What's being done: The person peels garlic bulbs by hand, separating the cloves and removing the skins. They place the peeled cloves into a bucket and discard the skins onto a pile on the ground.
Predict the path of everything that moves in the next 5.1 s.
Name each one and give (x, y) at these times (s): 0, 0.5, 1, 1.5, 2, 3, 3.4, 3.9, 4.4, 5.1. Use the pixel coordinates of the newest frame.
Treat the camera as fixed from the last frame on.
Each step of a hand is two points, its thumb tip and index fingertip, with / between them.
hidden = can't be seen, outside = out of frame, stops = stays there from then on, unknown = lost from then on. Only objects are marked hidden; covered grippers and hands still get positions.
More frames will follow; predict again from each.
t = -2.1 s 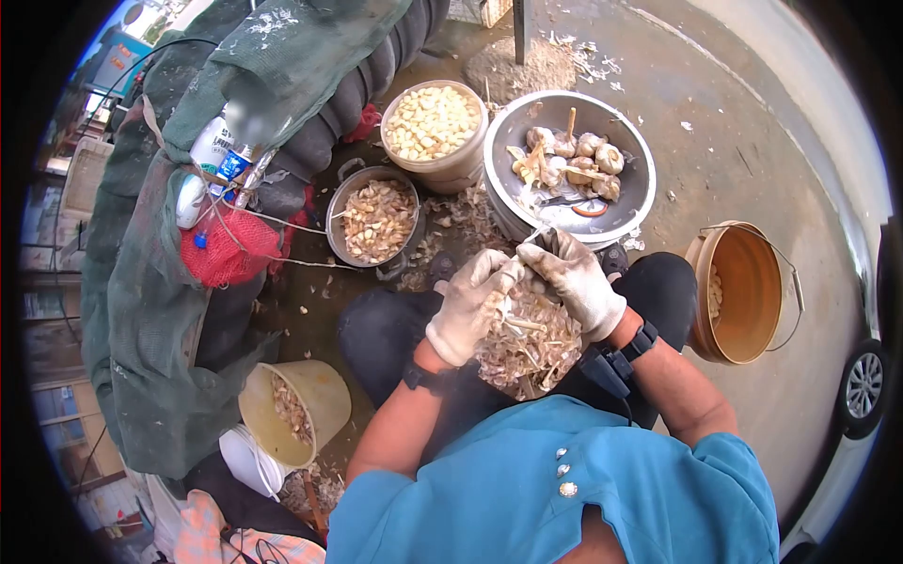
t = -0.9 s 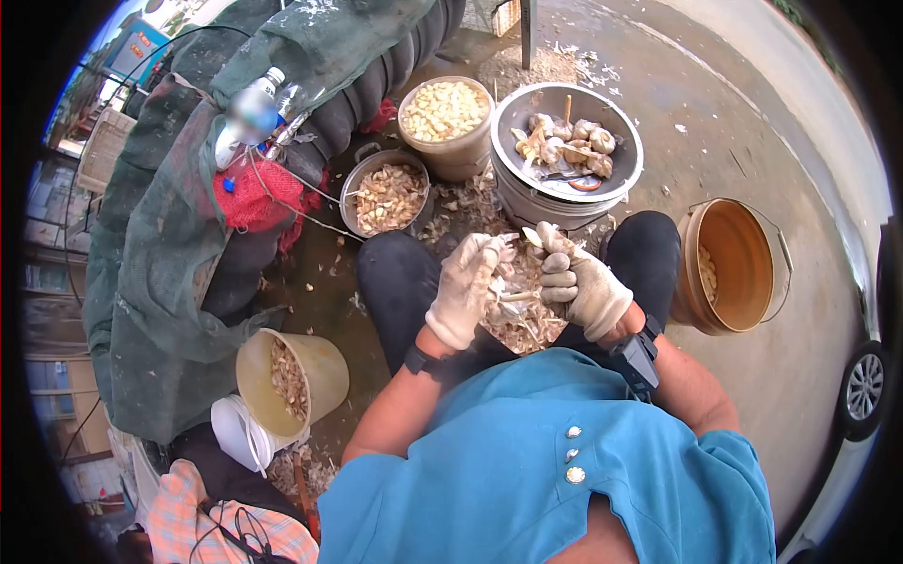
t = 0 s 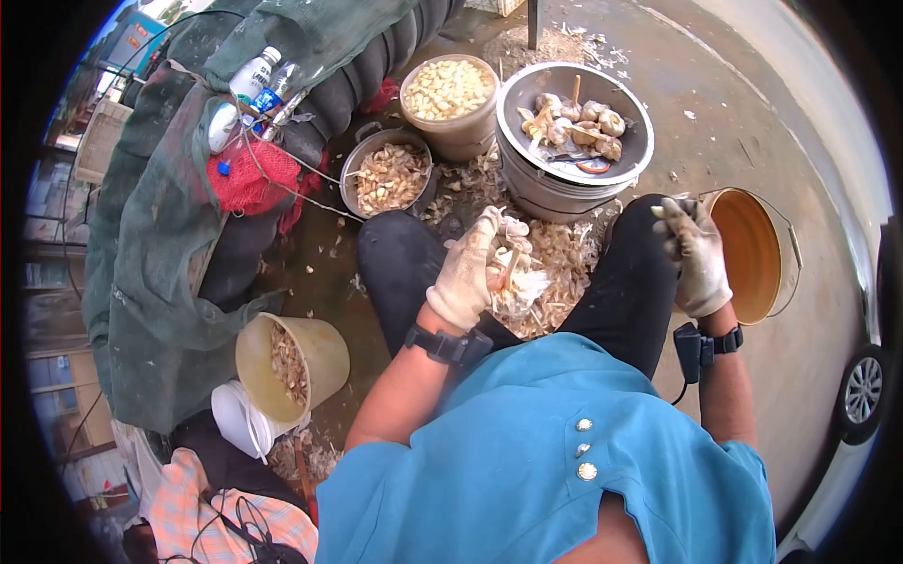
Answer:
garlic bulb with long stem: (508, 254) (531, 258) (531, 273) (533, 285) (507, 248) (467, 168) (477, 198) (475, 170) (479, 198) (511, 251)
small dark paring knife: hidden hidden (552, 262) (545, 269) (572, 234) hidden hidden (522, 317) (536, 242) (547, 240)
left hand: (490, 220)/(516, 227) (514, 215)/(544, 223) (512, 219)/(541, 224) (538, 272)/(545, 247) (500, 233)/(514, 252) (451, 153)/(465, 167) (458, 214)/(471, 183) (460, 155)/(471, 172) (484, 191)/(492, 191) (518, 268)/(515, 230)
right hand: (673, 204)/(667, 211) (625, 232)/(625, 242) (533, 278)/(522, 259) (534, 278)/(529, 286) (552, 239)/(556, 249) (515, 320)/(516, 320) (512, 335)/(512, 336) (522, 323)/(523, 316) (522, 257)/(518, 251) (533, 254)/(534, 250)

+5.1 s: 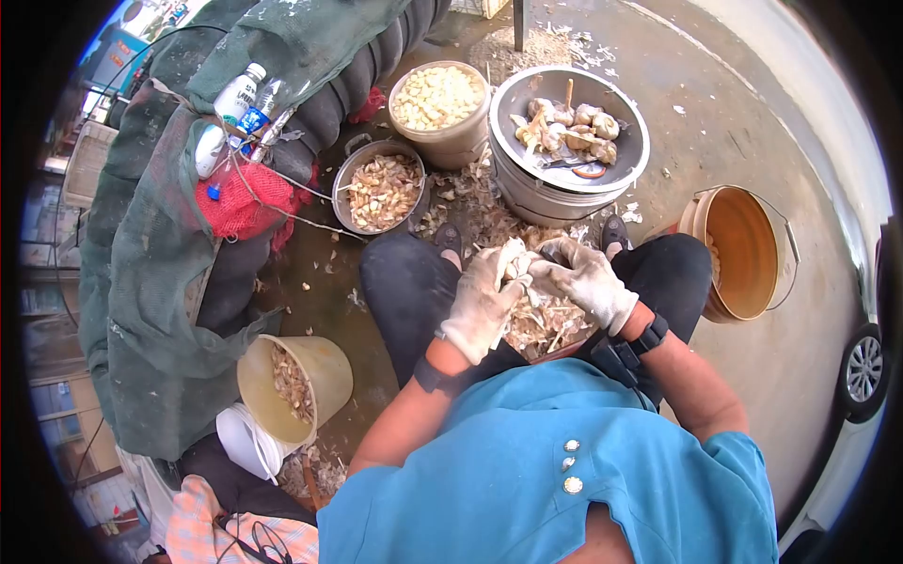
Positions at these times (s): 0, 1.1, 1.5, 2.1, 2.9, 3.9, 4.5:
garlic bulb with long stem: (516, 268) (557, 291) (551, 296) (545, 294) (532, 293) (525, 313) (520, 320)
small dark paring knife: (552, 255) hidden hidden hidden (579, 260) (552, 297) hidden
left hand: (525, 285)/(519, 247) (549, 302)/(553, 267) (555, 301)/(553, 268) (532, 289)/(539, 264) (537, 283)/(540, 256) (530, 298)/(537, 292) (519, 303)/(539, 290)
right hand: (539, 270)/(538, 265) (559, 285)/(562, 281) (559, 274)/(556, 273) (584, 255)/(565, 262) (570, 266)/(558, 264) (561, 311)/(547, 300) (558, 313)/(535, 311)

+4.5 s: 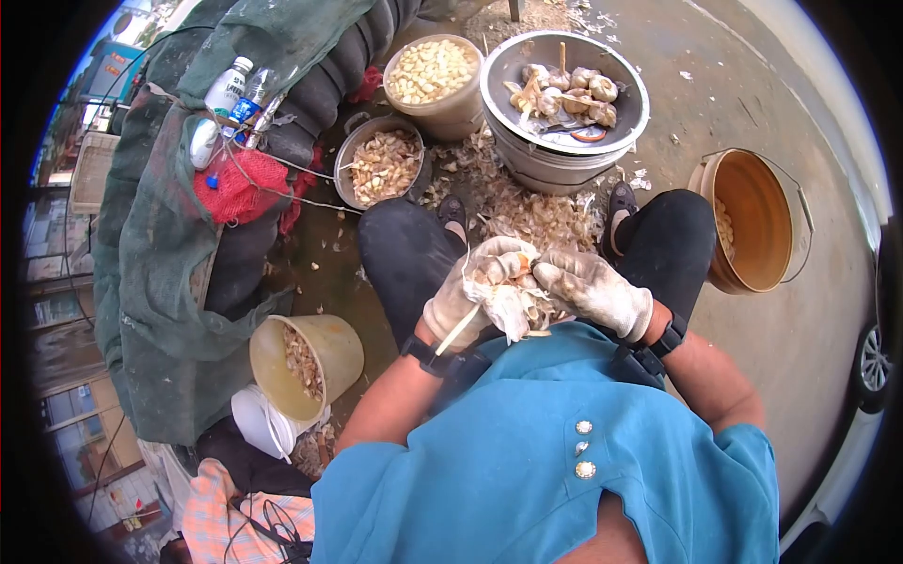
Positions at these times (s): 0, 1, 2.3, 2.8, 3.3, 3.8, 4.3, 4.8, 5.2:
garlic bulb with long stem: (505, 285) (505, 266) (527, 291) (511, 284) (535, 258) (535, 260) (534, 263) (523, 269) (526, 281)
small dark paring knife: hidden hidden (566, 240) (590, 263) (579, 256) (568, 248) (566, 243) (578, 272) (569, 282)
pale garlic clove: hidden hidden (543, 255) (568, 246) hidden hidden hidden hidden hidden
left hand: (501, 266)/(527, 253) (497, 240)/(518, 231) (532, 284)/(539, 279) (520, 269)/(535, 264) (531, 268)/(539, 228) (543, 274)/(537, 213) (536, 273)/(546, 237) (521, 262)/(533, 238) (535, 266)/(551, 242)
right hand: (543, 276)/(523, 275) (547, 274)/(540, 273) (549, 247)/(549, 256) (583, 228)/(571, 249) (766, 196)/(756, 207) (545, 259)/(550, 253) (552, 244)/(545, 257) (568, 239)/(556, 253) (557, 254)/(553, 280)

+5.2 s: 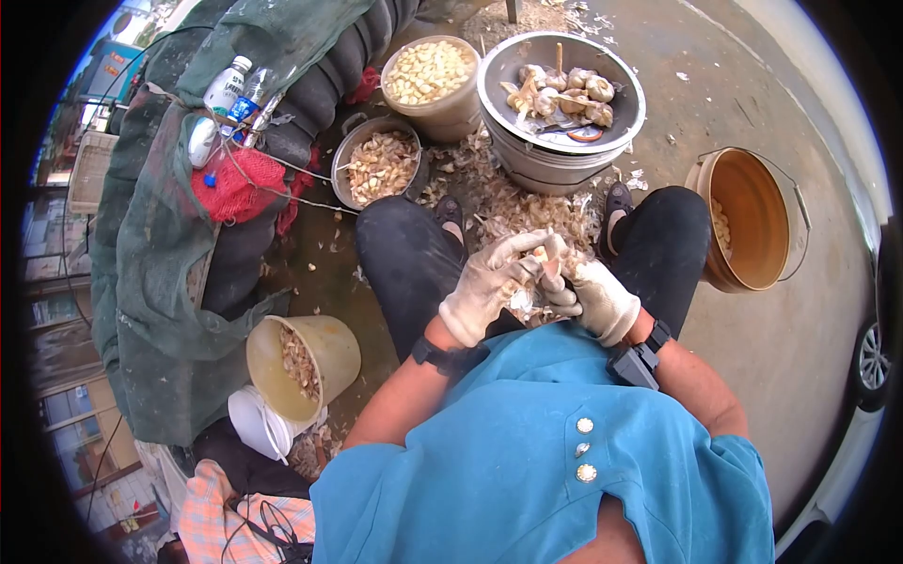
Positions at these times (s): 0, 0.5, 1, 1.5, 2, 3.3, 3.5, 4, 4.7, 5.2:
garlic bulb with long stem: (522, 278) (513, 271) (519, 279) (512, 289) (515, 298) (525, 269) (528, 272) (528, 287) stops
small dark paring knife: (566, 279) (558, 248) (550, 262) (548, 272) hidden (556, 264) (552, 267) (554, 276) (554, 268) (552, 278)
left hand: (532, 262)/(547, 239) (526, 259)/(529, 240) (528, 271)/(533, 254) (525, 283)/(530, 268) (517, 288)/(534, 277) (527, 269)/(536, 246) (531, 273)/(536, 253) (537, 289)/(550, 265) (525, 276)/(539, 251) (534, 286)/(549, 265)
right hand: (554, 251)/(550, 277) (556, 263)/(555, 246) (561, 276)/(551, 262) (553, 285)/(547, 272) (549, 294)/(539, 282) (556, 276)/(558, 266) (552, 283)/(561, 276) (558, 288)/(553, 282) (555, 279)/(559, 270) (553, 290)/(551, 281)

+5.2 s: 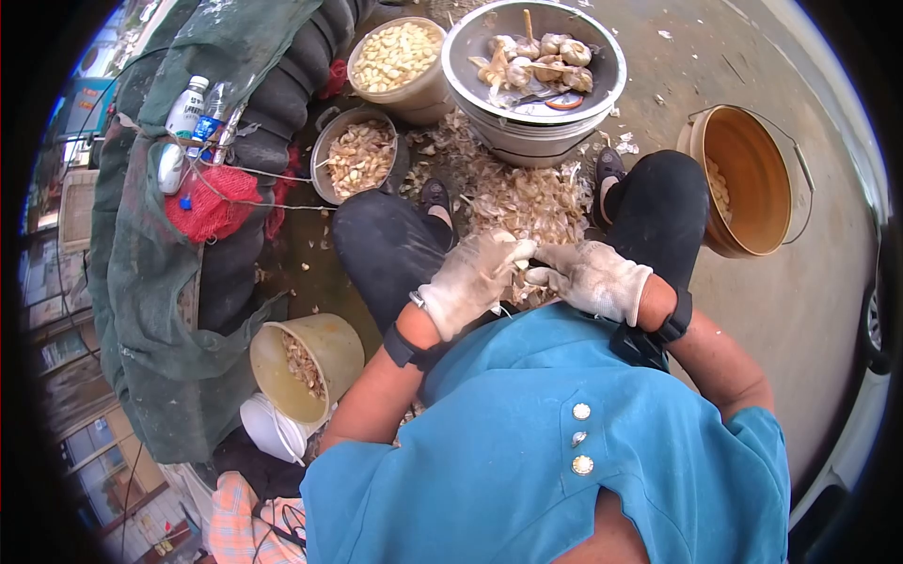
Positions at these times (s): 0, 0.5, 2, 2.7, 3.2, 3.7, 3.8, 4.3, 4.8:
garlic bulb with long stem: (514, 271) (502, 282) (527, 251) (528, 263) (531, 273) (513, 274) (506, 276) hidden hidden
small dark paring knife: (536, 262) hidden (590, 208) (547, 233) hidden hidden hidden hidden (547, 232)
garlic clove with orange-brown skin: hidden hidden hidden hidden (539, 249) (558, 228) (558, 228) (535, 237) (517, 236)
left hand: (517, 273)/(532, 248) (505, 267)/(523, 250) (533, 257)/(525, 201) (529, 274)/(538, 259) (532, 278)/(534, 271) (513, 254)/(526, 257) (512, 248)/(525, 247) (539, 245)/(539, 211) (521, 251)/(520, 220)
right hand: (538, 275)/(536, 265) (531, 281)/(523, 267) (591, 216)/(591, 209) (530, 253)/(538, 227) (539, 219)/(547, 252) (562, 203)/(563, 230) (564, 201)/(562, 229) (546, 208)/(541, 241) (544, 247)/(543, 229)

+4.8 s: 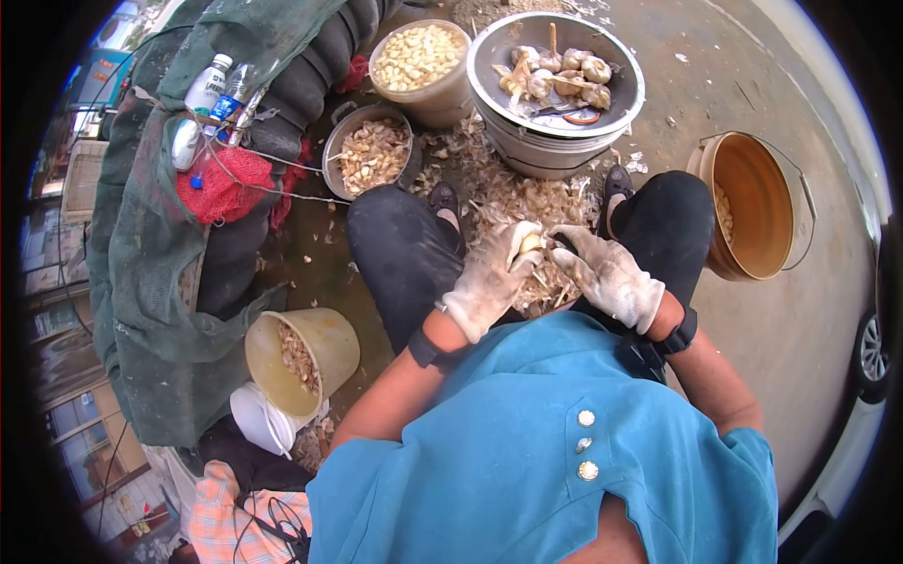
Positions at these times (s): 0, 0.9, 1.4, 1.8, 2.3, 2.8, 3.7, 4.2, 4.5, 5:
small dark paring knife: (562, 241) (550, 267) hidden hidden hidden (540, 274) (541, 261) (547, 256) (557, 268) (548, 235)
garlic clove with orange-brown skin: (532, 243) (534, 267) (533, 262) (532, 257) (531, 251) (507, 229) (520, 253) (508, 240) (501, 235) (519, 240)
left hand: (535, 258)/(537, 227) (524, 281)/(535, 258) (532, 288)/(541, 278) (529, 277)/(546, 271) (505, 241)/(539, 236) (490, 220)/(521, 215) (517, 251)/(530, 242) (492, 230)/(522, 225) (488, 227)/(515, 219) (501, 236)/(516, 214)
right hand: (559, 255)/(558, 238) (560, 281)/(548, 267) (550, 290)/(549, 295) (552, 284)/(552, 310) (556, 255)/(555, 286) (548, 291)/(538, 285) (548, 272)/(553, 268) (558, 260)/(555, 253) (553, 274)/(556, 271) (540, 243)/(538, 258)

